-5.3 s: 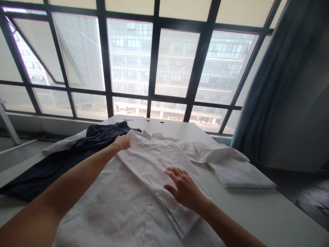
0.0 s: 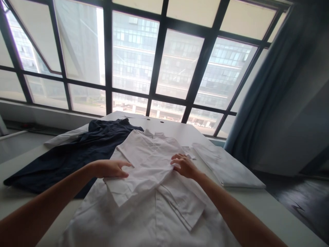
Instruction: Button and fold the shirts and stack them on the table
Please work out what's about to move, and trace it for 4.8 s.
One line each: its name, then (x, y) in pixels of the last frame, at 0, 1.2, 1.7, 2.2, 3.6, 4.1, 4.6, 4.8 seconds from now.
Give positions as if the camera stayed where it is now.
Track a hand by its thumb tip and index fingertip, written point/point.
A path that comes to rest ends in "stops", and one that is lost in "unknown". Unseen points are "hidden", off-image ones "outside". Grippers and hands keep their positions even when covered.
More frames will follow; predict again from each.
white button-up shirt: (154, 182) (154, 180) (151, 174) (150, 174) (157, 187) (150, 175) stops
left hand: (128, 178)/(132, 169) (146, 207)/(157, 185) (150, 205)/(159, 183) (152, 205)/(161, 184) (140, 180)/(141, 170) (141, 175)/(141, 169) stops
right hand: (173, 167)/(171, 165) (167, 160)/(168, 154) (168, 142)/(171, 140) (166, 142)/(168, 140) (177, 158)/(181, 156) (164, 137)/(166, 133) (164, 136)/(162, 135) (164, 139)/(162, 139)

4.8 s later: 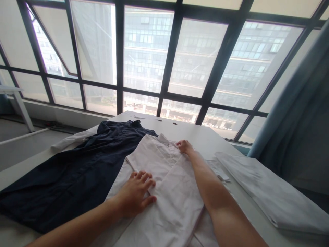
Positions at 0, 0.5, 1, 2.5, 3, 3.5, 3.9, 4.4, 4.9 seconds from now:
white button-up shirt: (164, 191) (164, 187) (165, 188) outside outside outside (181, 243) outside outside
left hand: (154, 198)/(155, 188) (155, 198)/(155, 187) (155, 197)/(155, 187) outside/(101, 228) outside outside/(183, 236) unknown
right hand: (179, 145)/(176, 145) (180, 146)/(179, 143) (183, 141)/(180, 136) unknown

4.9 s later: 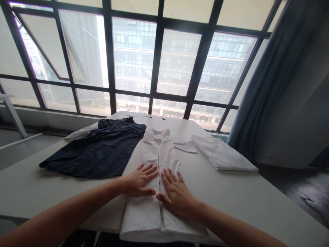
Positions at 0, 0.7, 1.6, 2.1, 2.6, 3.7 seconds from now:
white button-up shirt: (159, 178) (162, 177) (158, 159) (157, 154) (162, 157) (157, 156)
left hand: (155, 196)/(161, 172) (162, 211)/(171, 190) (163, 180)/(168, 165) (161, 177)/(168, 167) (159, 176)/(168, 168) (162, 172)/(164, 160)
right hand: (155, 196)/(160, 173) (167, 168)/(169, 167) (164, 136)/(165, 135) unknown

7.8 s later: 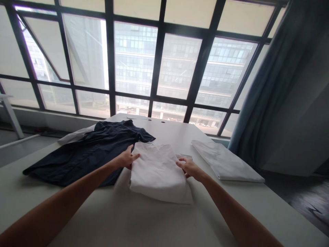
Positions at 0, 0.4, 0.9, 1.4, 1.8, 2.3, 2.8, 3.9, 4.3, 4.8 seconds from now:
white button-up shirt: (159, 172) (160, 173) (156, 162) (155, 163) (154, 164) (155, 162) (152, 163) (162, 196) (164, 203) (162, 199)
left hand: (143, 154)/(134, 148) (141, 181)/(142, 168) (138, 166)/(137, 159) (136, 175)/(137, 167) (135, 175)/(134, 169) (154, 177)/(160, 169) (146, 174)/(147, 164) (149, 175)/(148, 162) (147, 177)/(149, 162) (149, 174)/(148, 160)
right hand: (175, 162)/(178, 161) (178, 182)/(179, 169) (174, 168)/(178, 160) (175, 179)/(177, 165) (174, 181)/(177, 167) (162, 166)/(162, 155) (156, 175)/(159, 163) (163, 173)/(163, 163) (163, 175)/(164, 169) (169, 163)/(169, 157)

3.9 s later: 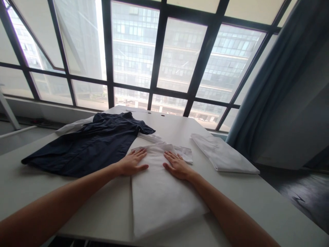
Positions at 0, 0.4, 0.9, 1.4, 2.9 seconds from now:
white button-up shirt: (162, 185) (163, 192) (162, 188) (160, 175) hidden
right hand: (163, 164)/(163, 155) (163, 166)/(164, 161) (169, 155)/(169, 149) (172, 159)/(175, 160) unknown

